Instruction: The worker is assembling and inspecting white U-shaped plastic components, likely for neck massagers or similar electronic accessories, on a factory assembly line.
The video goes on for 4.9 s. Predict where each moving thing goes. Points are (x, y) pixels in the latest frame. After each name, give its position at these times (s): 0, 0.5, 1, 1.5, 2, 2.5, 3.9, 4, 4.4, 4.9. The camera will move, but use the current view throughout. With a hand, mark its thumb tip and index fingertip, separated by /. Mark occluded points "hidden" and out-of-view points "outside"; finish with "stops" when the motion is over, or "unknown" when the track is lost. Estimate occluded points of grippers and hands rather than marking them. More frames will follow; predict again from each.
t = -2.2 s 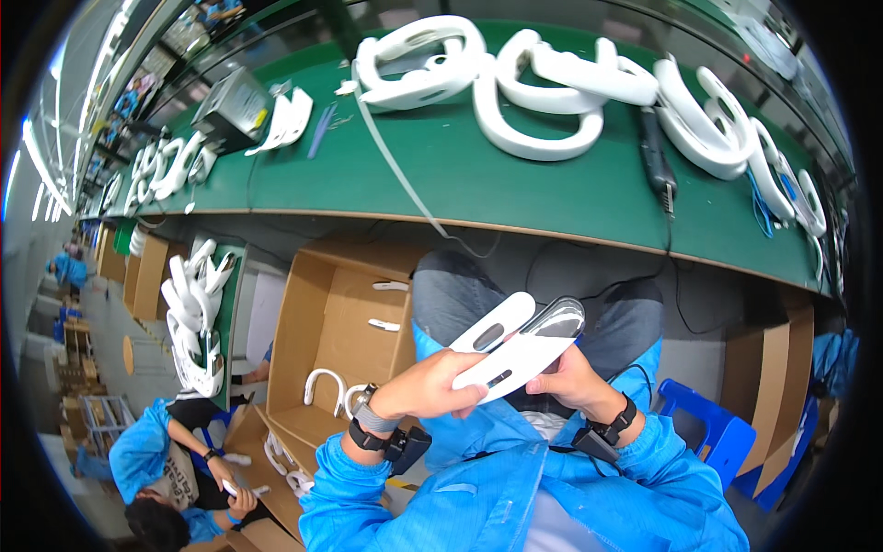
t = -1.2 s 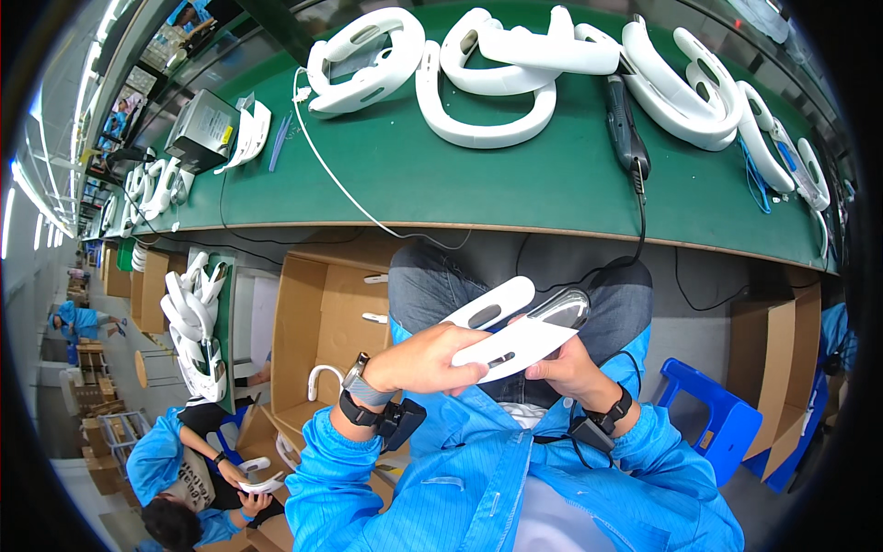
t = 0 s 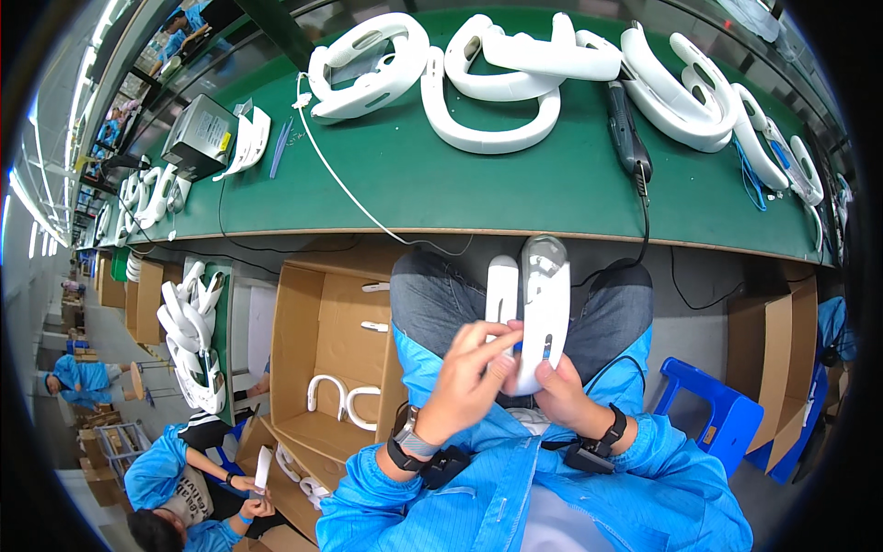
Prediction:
white U-shaped neck fan: (541, 324) (548, 351) (539, 368) (543, 364) (527, 375) (514, 380) (609, 283) (618, 271) (635, 238) (651, 199)
left hand: (509, 362)/(519, 332) (540, 354)/(530, 284) (433, 344)/(422, 291) (493, 343)/(448, 272) (526, 364)/(494, 279) (517, 359)/(479, 292) (430, 325)/(452, 274) (494, 364)/(520, 259) unknown
right hand: (543, 363)/(520, 324) (580, 334)/(535, 369) (603, 314)/(567, 351) (589, 326)/(552, 368) (551, 364)/(523, 371) (539, 363)/(510, 374) (771, 356)/(721, 386) (774, 360)/(718, 383) (789, 371)/(756, 377) (764, 354)/(720, 355)

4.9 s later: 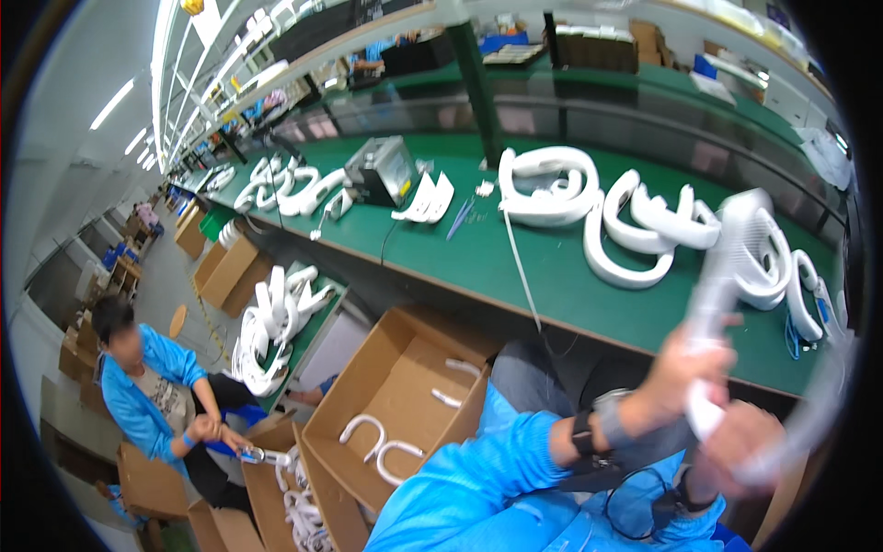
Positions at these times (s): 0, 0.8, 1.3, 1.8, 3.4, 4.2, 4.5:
white U-shaped neck fan: (717, 331) (732, 345) (767, 365) (754, 363) (766, 443) (648, 432) (650, 429)
left hand: (723, 361)/(724, 320) (676, 355)/(679, 339) (717, 376)/(724, 349) (707, 375)/(712, 356) (615, 419)/(619, 421) (651, 372)/(655, 335) (650, 353)/(658, 310)
right hand: (769, 446)/(738, 446) (760, 406)/(709, 405) (774, 421)/(728, 439) (766, 430)/(718, 420) (768, 505)/(758, 523) (687, 425)/(667, 455) (691, 426)/(667, 458)

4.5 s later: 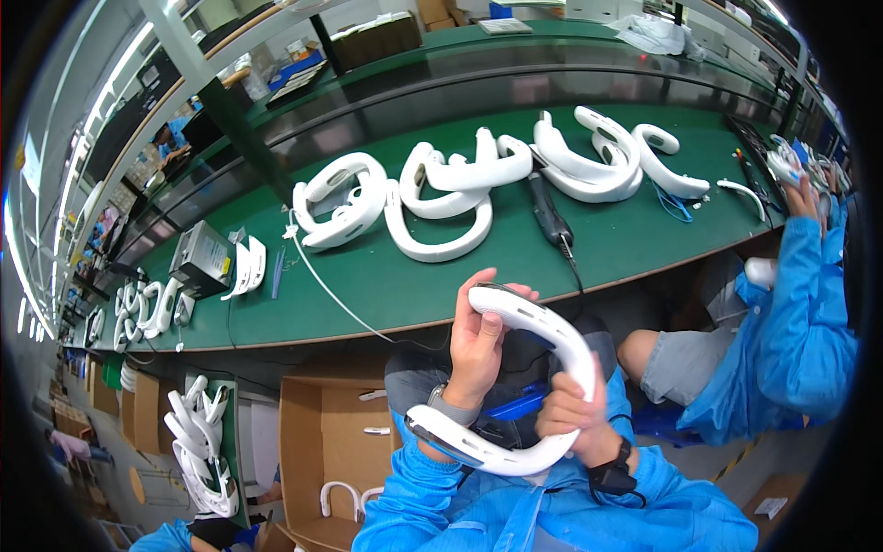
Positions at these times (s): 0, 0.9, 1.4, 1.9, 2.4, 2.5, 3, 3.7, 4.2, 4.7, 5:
white U-shaped neck fan: (552, 379) (580, 334) (513, 372) (497, 376) (487, 373) (488, 373) (488, 375) (488, 376) (491, 375) (526, 366) (608, 292)
small white plastic piece: hidden hidden hidden hidden hidden hidden hidden (297, 228) (274, 228) (437, 327) (530, 364)
left hand: (500, 315)/(492, 267) (540, 370)/(546, 363) (348, 342)/(353, 330) (294, 227)/(291, 224) (297, 224)/(294, 225) (298, 225)/(293, 227) (294, 225)/(290, 222) (291, 231)/(288, 228) (265, 227)/(266, 227) (422, 331)/(421, 323) (514, 358)/(512, 351)
right hand: (602, 349)/(593, 392) (689, 340)/(662, 379) (564, 344)/(556, 389) (535, 368)/(529, 403) (520, 368)/(518, 400) (521, 368)/(519, 399) (521, 368)/(518, 397) (520, 370)/(516, 399) (530, 365)/(520, 400) (550, 437)/(532, 403) (557, 380)/(572, 323)

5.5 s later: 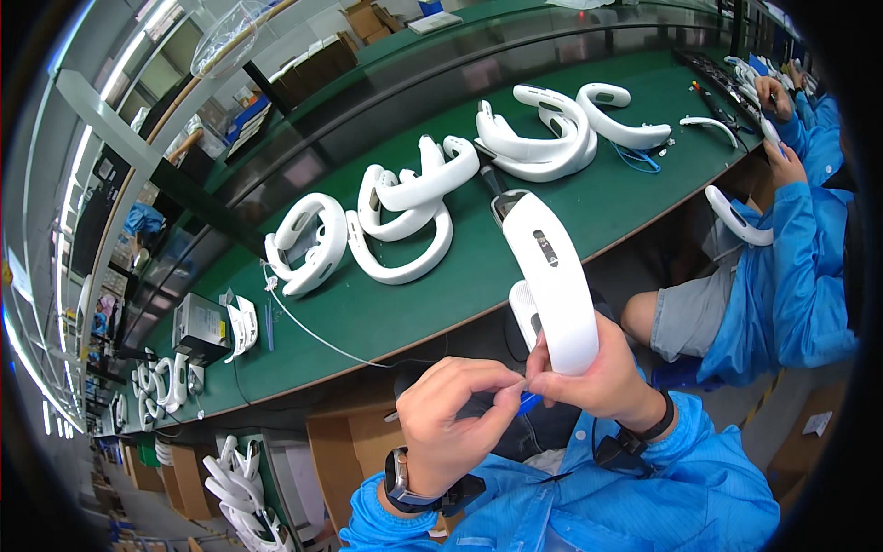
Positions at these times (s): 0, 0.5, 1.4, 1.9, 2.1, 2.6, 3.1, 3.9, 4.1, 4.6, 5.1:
white U-shaped neck fan: (557, 290) (552, 374) (551, 372) (571, 326) (565, 331) (545, 344) (440, 413) (416, 423) (381, 449) (281, 520) (209, 509)
small white plastic piece: (524, 382) (435, 338) hidden hidden hidden hidden hidden hidden hidden hidden hidden
left hand: (507, 386)/(505, 381) (418, 338)/(415, 328) (468, 330)/(453, 304) (430, 326)/(419, 291) (388, 337)/(392, 323) (408, 386)/(416, 379) (410, 432)/(411, 398) (455, 468)/(426, 439) (441, 472)/(411, 460) (304, 523)/(290, 522) (218, 515)/(209, 512)
right hand: (533, 387)/(534, 333) (621, 370)/(583, 354) (618, 354)/(586, 342) (664, 362)/(644, 351) (701, 342)/(679, 339) (590, 418)/(565, 409) (468, 475)/(467, 443) (441, 444)/(422, 444) (399, 479)/(388, 463) (334, 414)/(322, 415) (301, 373)/(295, 374)

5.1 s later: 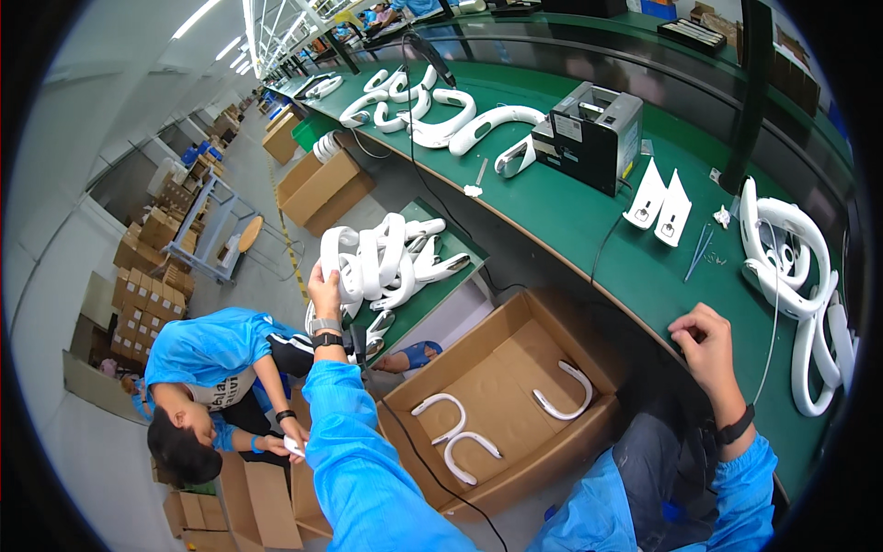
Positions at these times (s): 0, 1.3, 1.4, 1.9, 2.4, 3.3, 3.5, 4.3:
white U-shaped neck fan: (334, 255) (361, 268) stops
left hand: (336, 270)/(329, 256) (368, 291)/(357, 282) (367, 291)/(357, 283) (435, 310)/(428, 296) (647, 466)/(654, 461) (653, 479)/(654, 480) (655, 479)/(657, 479) (655, 479)/(658, 467)
right hand: (680, 334)/(677, 329) (681, 335)/(680, 330) (680, 335)/(679, 331) (681, 331)/(677, 327) (659, 409)/(645, 411) (660, 410)/(659, 402) (666, 404)/(666, 397) (632, 457)/(627, 456)

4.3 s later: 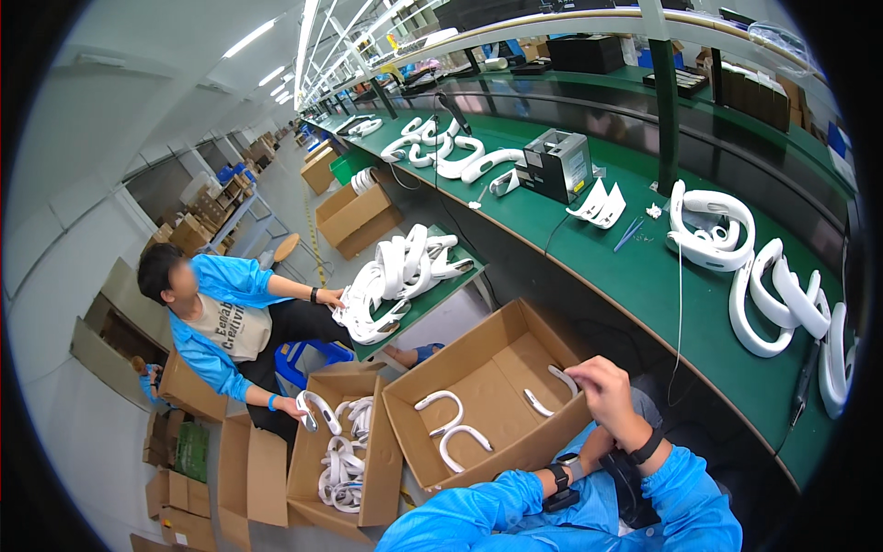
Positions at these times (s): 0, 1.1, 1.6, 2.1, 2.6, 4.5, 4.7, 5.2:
white U-shaped neck fan: (800, 299) (800, 299) (800, 299) (800, 299) (797, 303) (687, 468) (678, 462) (654, 463)
left hand: (625, 442)/(628, 432) (624, 441)/(631, 438) (626, 441)/(633, 439) (616, 436)/(618, 437) (616, 433)/(621, 438) (649, 416)/(662, 403) (634, 420)/(644, 413) (631, 421)/(636, 402)
right hand: (582, 378)/(574, 371) (620, 391)/(614, 391) (623, 391)/(616, 390) (624, 406)/(617, 404) (795, 325)/(804, 298) (747, 459)/(716, 441) (730, 480)/(691, 469) (640, 505)/(653, 465)

